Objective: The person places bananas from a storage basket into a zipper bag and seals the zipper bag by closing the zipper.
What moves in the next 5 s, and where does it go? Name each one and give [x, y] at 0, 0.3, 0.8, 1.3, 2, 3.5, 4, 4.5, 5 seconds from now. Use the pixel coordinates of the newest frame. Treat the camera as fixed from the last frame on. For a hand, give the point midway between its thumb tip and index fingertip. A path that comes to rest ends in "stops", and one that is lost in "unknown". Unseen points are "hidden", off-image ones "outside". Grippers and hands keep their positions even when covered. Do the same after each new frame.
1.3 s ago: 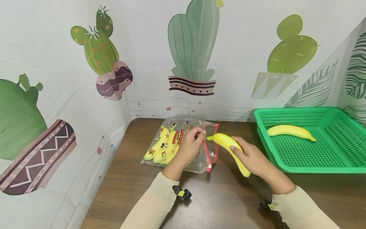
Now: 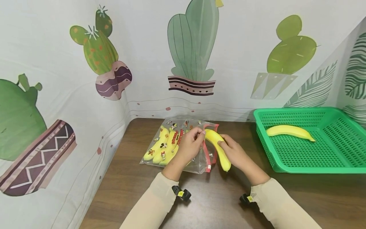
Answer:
yellow banana: [219, 146] [217, 146] [214, 144] [208, 143] [202, 148] [201, 151] stops
right hand: [220, 138] [218, 137] [216, 135] [211, 136] [206, 145] [210, 150] [213, 148] [220, 144] [227, 138]

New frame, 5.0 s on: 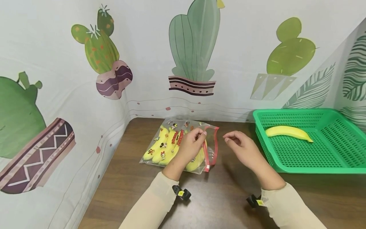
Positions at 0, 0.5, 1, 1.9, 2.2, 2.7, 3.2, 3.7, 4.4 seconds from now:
right hand: [227, 138] [236, 131] [245, 128] [263, 125] [266, 125] [270, 127] [273, 130] [276, 134] [277, 138]

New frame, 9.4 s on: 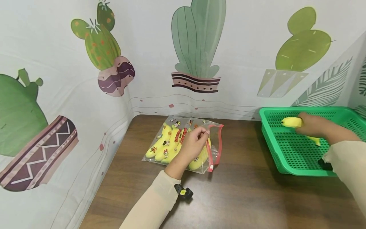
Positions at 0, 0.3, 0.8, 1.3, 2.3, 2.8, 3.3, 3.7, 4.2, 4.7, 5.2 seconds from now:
yellow banana: hidden [303, 120] [297, 116] [295, 115] [277, 126] [269, 132] [259, 140] [249, 146] [240, 146] [228, 144] [220, 144]

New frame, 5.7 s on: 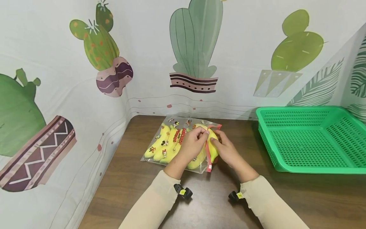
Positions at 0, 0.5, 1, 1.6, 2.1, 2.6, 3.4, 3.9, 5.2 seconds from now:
yellow banana: [212, 141] [204, 143] [203, 146] [200, 135] stops
left hand: [210, 135] [210, 135] [210, 135] [208, 135] [209, 134] [210, 133] [206, 156] [205, 159] [197, 151]
right hand: [213, 135] [208, 140] [206, 143] [210, 153] [209, 162] [208, 159] [209, 153] [206, 151] [200, 148]

